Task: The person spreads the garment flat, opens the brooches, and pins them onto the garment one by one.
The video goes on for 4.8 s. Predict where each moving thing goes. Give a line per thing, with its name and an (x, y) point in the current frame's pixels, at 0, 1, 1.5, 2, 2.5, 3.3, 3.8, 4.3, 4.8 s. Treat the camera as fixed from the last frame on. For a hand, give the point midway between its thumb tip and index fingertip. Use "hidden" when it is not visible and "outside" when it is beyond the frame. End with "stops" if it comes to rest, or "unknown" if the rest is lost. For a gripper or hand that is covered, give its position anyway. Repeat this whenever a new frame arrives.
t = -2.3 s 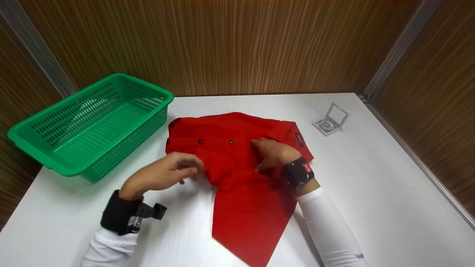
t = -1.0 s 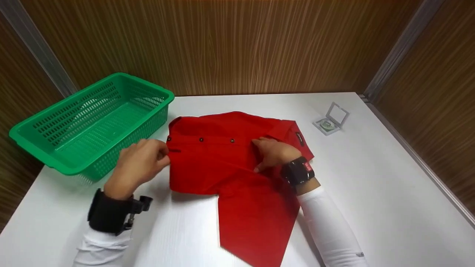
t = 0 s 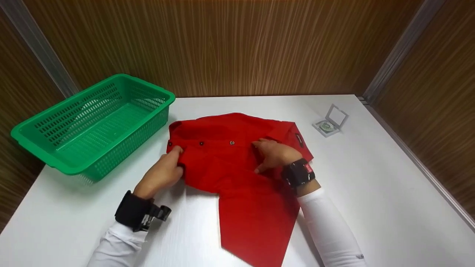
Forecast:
red button-up shirt: (243, 171) (243, 171) (244, 173) (242, 171) (238, 178) (239, 179) (236, 189) (236, 195) (236, 195)
left hand: (185, 162) (167, 143) (170, 186) (141, 159) (146, 215) (140, 215) (136, 218) unknown
right hand: (257, 156) (267, 158) (268, 159) (272, 159) (278, 162) (256, 238) outside (272, 213) (283, 140)

